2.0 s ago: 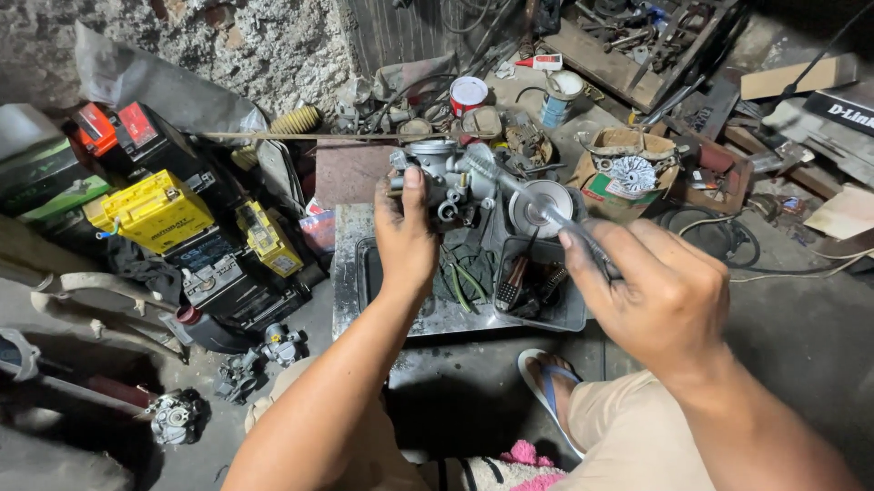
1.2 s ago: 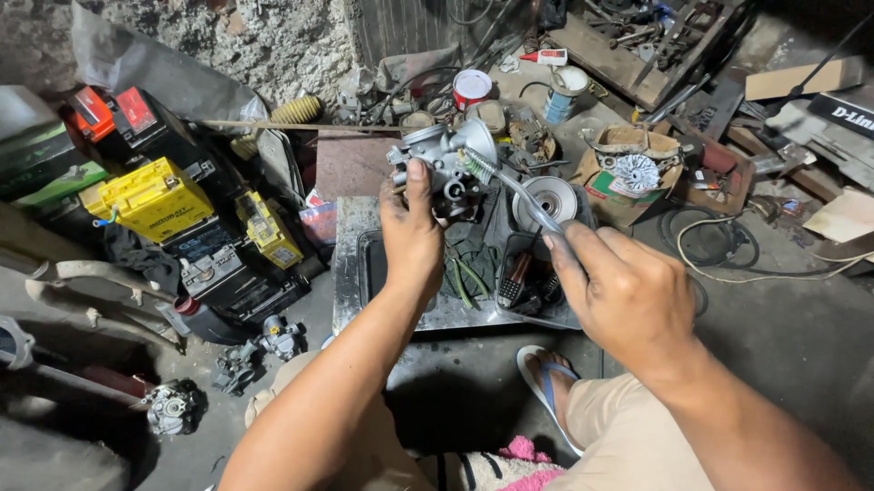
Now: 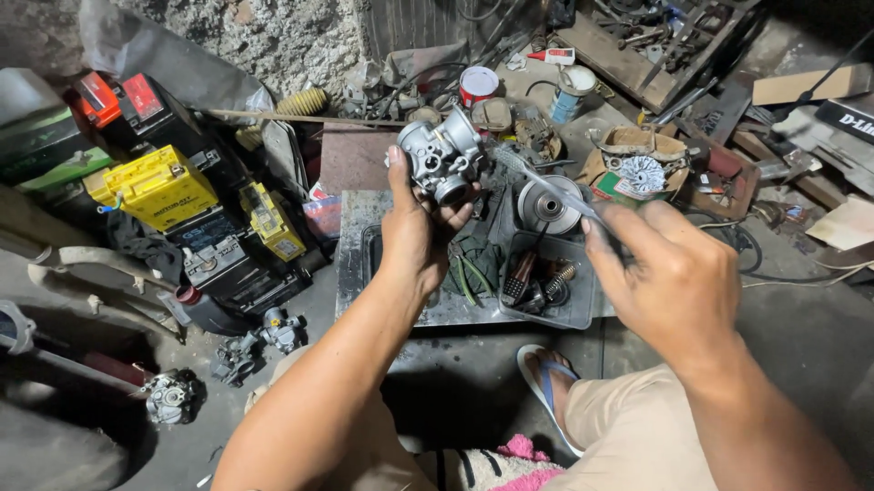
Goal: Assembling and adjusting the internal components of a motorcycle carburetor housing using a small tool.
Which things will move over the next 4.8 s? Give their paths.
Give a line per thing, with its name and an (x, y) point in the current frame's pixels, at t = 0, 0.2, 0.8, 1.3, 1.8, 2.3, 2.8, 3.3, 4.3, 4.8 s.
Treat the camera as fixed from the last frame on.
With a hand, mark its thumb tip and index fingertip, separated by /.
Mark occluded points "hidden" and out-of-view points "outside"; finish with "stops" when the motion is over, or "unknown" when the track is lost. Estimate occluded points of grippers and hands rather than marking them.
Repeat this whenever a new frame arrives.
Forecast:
silver carburetor body: (441, 157) (443, 160) (443, 159) (449, 156) (448, 156) (447, 160) (482, 176) (490, 179) (496, 168) (485, 160)
small wire brush with green and black handle: (563, 196) (546, 191) (531, 212) (543, 204) (536, 209) (558, 190) (541, 194) (557, 200) (561, 194) (541, 210)
left hand: (395, 151)/(440, 159) (394, 152)/(448, 158) (398, 154)/(443, 162) (415, 155)/(431, 169) (403, 155)/(431, 158) (405, 155)/(439, 156) (452, 168)/(421, 172) (459, 173)/(464, 170) (489, 190)/(458, 162) (505, 208)/(438, 144)
right hand: (593, 225)/(598, 215) (581, 223)/(583, 204) (558, 239)/(562, 215) (572, 234)/(575, 212) (566, 242)/(570, 220) (586, 222)/(590, 210) (573, 224)/(581, 204) (592, 231)/(598, 213) (590, 226)/(593, 207) (592, 247)/(598, 229)

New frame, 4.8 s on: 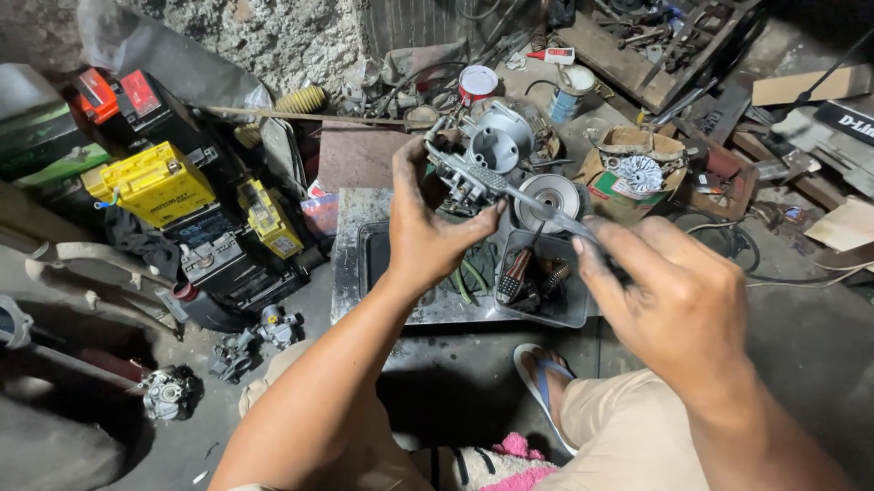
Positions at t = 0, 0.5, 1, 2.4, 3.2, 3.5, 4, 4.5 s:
silver carburetor body: (478, 157) (490, 164) (479, 160) (480, 161) (461, 158) (469, 157) (493, 171) (495, 172)
small wire brush with green and black handle: (533, 206) (527, 208) (545, 207) (545, 190) (568, 169) (569, 170) (577, 168) (571, 182)
left hand: (498, 205)/(431, 140) (504, 224)/(454, 149) (498, 203)/(435, 145) (469, 176)/(442, 156) (464, 188)/(420, 150) (486, 208)/(424, 142) (505, 233)/(469, 159) (495, 229)/(507, 179)
right hand: (583, 243)/(589, 225) (554, 241)/(562, 224) (564, 227)/(571, 210) (580, 221)/(586, 205) (594, 204)/(597, 197) (589, 202)/(592, 191) (608, 199)/(621, 187) (602, 207)/(614, 193)

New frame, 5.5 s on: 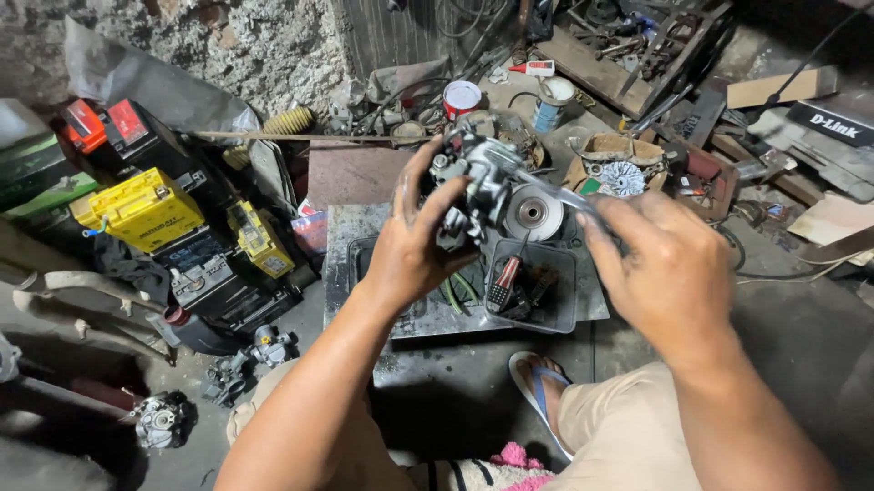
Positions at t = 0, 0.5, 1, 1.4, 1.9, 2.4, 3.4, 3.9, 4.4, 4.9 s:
silver carburetor body: (474, 184) (470, 188) (465, 190) (466, 176) (469, 176) (472, 182) (467, 176) (460, 178) (441, 162) (442, 159)
small wire brush with green and black handle: (554, 192) (550, 185) (545, 184) (551, 197) (540, 200) (549, 192) (558, 192) (547, 204) (548, 186) (538, 176)
left hand: (487, 248)/(460, 179) (488, 256)/(453, 179) (483, 258)/(446, 181) (460, 226)/(470, 186) (462, 221)/(477, 190) (463, 228)/(478, 195) (458, 237)/(470, 186) (457, 235)/(452, 176) (458, 222)/(398, 143) (426, 172)/(417, 167)
right hand: (583, 219)/(592, 206) (581, 215)/(585, 198) (576, 212)/(582, 195) (577, 232)/(590, 222) (571, 234)/(578, 221) (576, 220)/(584, 203) (591, 220)/(599, 210) (580, 235)/(592, 226) (574, 216)/(582, 199) (563, 203)/(563, 195)

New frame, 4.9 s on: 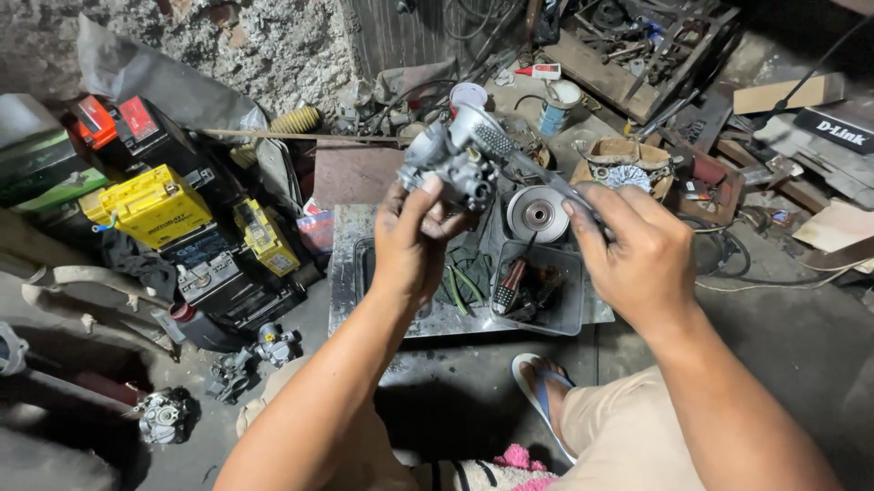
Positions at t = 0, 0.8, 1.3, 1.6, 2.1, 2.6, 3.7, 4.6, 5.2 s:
silver carburetor body: (453, 160) (451, 172) (452, 202) (442, 196) (450, 202) (452, 208) (469, 207) (467, 206) (451, 195)
small wire brush with green and black handle: (549, 179) (532, 193) (536, 228) (534, 234) (542, 225) (553, 229) (535, 242) (555, 230) (562, 234)
left hand: (439, 172)/(428, 167) (425, 175)/(422, 173) (440, 215)/(425, 216) (438, 208)/(400, 191) (450, 218)/(406, 197) (458, 219)/(412, 196) (482, 231)/(427, 174) (476, 224)/(430, 188) (453, 212)/(412, 185)
right hand: (574, 206)/(574, 198) (552, 225)/(550, 211) (561, 248)/(560, 238) (564, 262)/(566, 253) (569, 250)/(567, 239) (574, 257)/(572, 249) (549, 263)/(553, 259) (577, 255)/(583, 250) (578, 254)/(586, 248)

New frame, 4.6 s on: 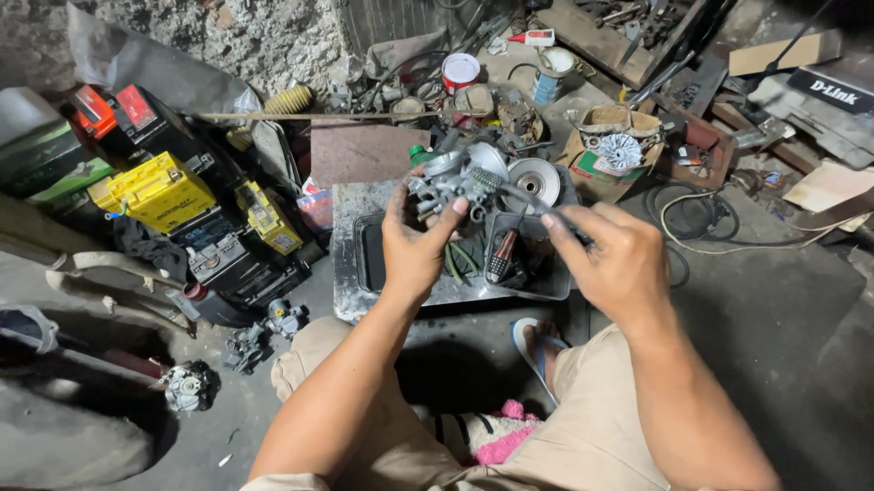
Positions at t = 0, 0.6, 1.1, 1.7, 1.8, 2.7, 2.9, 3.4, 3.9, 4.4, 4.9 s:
silver carburetor body: (453, 183) (438, 173) (442, 179) stops
small wire brush with green and black handle: (533, 202) (539, 205) (527, 210) (519, 207) (521, 210) (521, 211) (522, 205) (518, 215) (515, 224) (513, 223) (523, 230)
left hand: (461, 199)/(420, 166) (440, 189)/(402, 164) (443, 190)/(408, 172) (453, 193)/(417, 174) (446, 191)/(412, 173) (440, 191)/(409, 178) (453, 193)/(420, 177) (421, 182)/(420, 185) (421, 184)/(418, 183) (414, 184)/(417, 186) (417, 186)/(421, 192)
right hand: (552, 225)/(558, 219) (553, 223)/(561, 218) (540, 227)/(543, 224) (531, 230)/(535, 224) (533, 229)/(536, 224) (537, 232)/(539, 226) (537, 227)/(541, 219) (533, 233)/(535, 227) (527, 238)/(532, 233) (529, 243)/(533, 235) (529, 245)/(532, 241)

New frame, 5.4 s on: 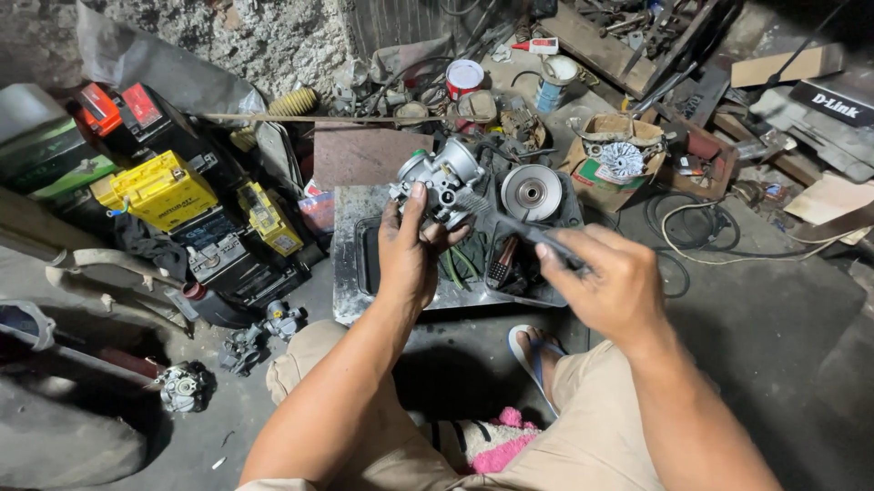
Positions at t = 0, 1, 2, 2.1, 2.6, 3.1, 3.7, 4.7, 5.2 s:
silver carburetor body: (438, 181) (444, 183) (439, 182) (437, 182) (447, 185) (443, 186) (445, 186) (429, 191) (421, 183)
small wire brush with green and black handle: (524, 232) (525, 230) (527, 240) (529, 239) (538, 221) (529, 216) (518, 233) (516, 216) (496, 209)
left hand: (418, 184)/(419, 193) (435, 197)/(408, 193) (443, 198)/(399, 175) (440, 196)/(399, 175) (428, 192)/(421, 191) (410, 180)/(442, 194) (394, 183)/(449, 205) (380, 195)/(456, 205) (371, 190)/(444, 200)
right hand: (539, 249)/(547, 242) (544, 248)/(548, 244) (546, 258)/(557, 254) (550, 255)/(558, 252) (556, 241)/(559, 236) (554, 243)/(550, 231) (537, 249)/(536, 243) (545, 230)/(542, 218) (518, 227)/(513, 216)

